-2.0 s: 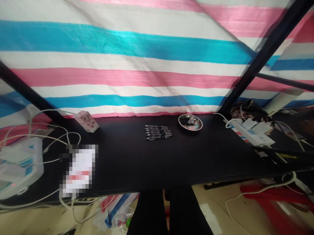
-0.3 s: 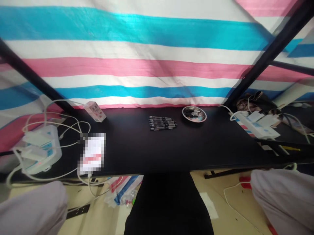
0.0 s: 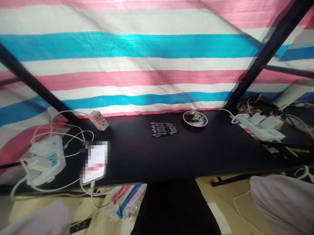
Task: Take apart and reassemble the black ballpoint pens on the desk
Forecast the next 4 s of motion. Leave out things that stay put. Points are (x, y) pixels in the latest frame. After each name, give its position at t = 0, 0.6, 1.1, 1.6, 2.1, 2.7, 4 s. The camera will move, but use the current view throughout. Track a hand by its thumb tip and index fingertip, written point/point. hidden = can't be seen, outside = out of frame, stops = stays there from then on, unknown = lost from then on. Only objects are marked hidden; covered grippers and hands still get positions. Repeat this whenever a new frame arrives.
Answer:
black ballpoint pen: (165, 135) (165, 135) (165, 135) (166, 135) (165, 136) (163, 125) (163, 128)

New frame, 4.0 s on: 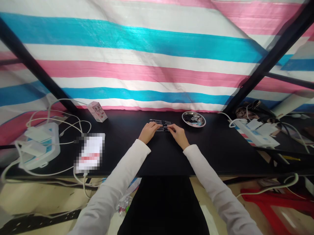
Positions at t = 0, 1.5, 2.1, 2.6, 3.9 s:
right hand: (169, 129)/(167, 128) (177, 127)/(174, 126) (170, 130)/(167, 130) (174, 126)/(171, 122) (170, 129)/(169, 127)

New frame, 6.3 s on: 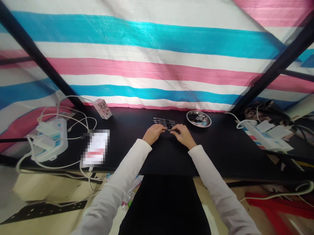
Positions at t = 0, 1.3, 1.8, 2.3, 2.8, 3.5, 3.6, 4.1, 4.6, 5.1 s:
black ballpoint pen: (166, 129) (164, 128) (164, 128) (164, 129) (136, 116) (139, 121) stops
left hand: (164, 131)/(166, 130) (163, 112)/(163, 114) (163, 112)/(163, 115) (160, 111)/(162, 115) (125, 112)/(128, 113) (142, 117)/(140, 118) (147, 120)/(144, 120) (148, 119)/(144, 120) (150, 118)/(150, 118) (169, 131)/(171, 129)
right hand: (171, 132)/(172, 132) (174, 125)/(167, 133) (174, 126)/(167, 134) (174, 126)/(168, 134) (174, 126)/(168, 134) (179, 125)/(173, 132) (178, 125)/(173, 132) (193, 120)/(191, 120) (195, 124)/(194, 123) (196, 121)/(196, 121)

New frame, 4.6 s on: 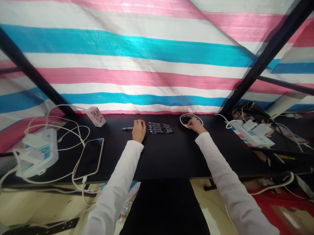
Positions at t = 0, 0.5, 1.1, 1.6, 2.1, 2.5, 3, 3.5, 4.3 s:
left hand: (145, 123)/(145, 123) (164, 135)/(166, 133) (163, 134)/(162, 134) (160, 130)/(161, 130) (161, 131)/(161, 131) (161, 131)/(161, 131) (163, 133)/(163, 132) (162, 131)/(163, 129) (157, 134)/(157, 134)
right hand: (188, 127)/(188, 126) (190, 124)/(190, 124) (192, 122)/(191, 122) (167, 130)/(166, 129) (167, 131)/(165, 129) (168, 131)/(165, 129) (166, 133)/(163, 132) (169, 134)/(166, 133) (178, 131)/(175, 131)

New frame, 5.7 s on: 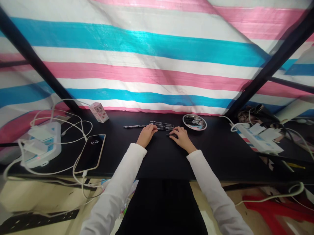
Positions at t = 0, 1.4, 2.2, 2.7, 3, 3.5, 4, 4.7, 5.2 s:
left hand: (157, 130)/(157, 130) (157, 131)/(157, 131) (157, 131)/(157, 131) (161, 133)/(161, 133) (159, 133)/(159, 133) (160, 135)/(160, 134) (160, 135)/(160, 135) (161, 136)/(163, 133) (163, 135)/(163, 135)
right hand: (171, 136)/(170, 134) (175, 131)/(173, 129) (175, 131)/(173, 129) (173, 132)/(171, 131) (176, 131)/(174, 130) (253, 157)/(253, 153) (235, 157)/(231, 149) (187, 148)/(187, 140) (190, 148)/(191, 150)

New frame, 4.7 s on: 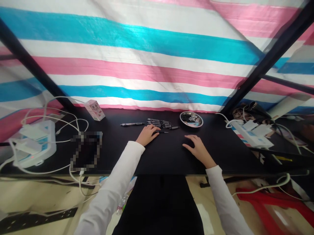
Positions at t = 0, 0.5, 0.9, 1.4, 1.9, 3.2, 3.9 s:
right hand: (184, 144)/(184, 137) (187, 144)/(188, 146) (189, 146)/(189, 145) (174, 127)/(173, 127) (171, 129)/(169, 125) (170, 131)/(167, 126) (168, 131)/(167, 126)

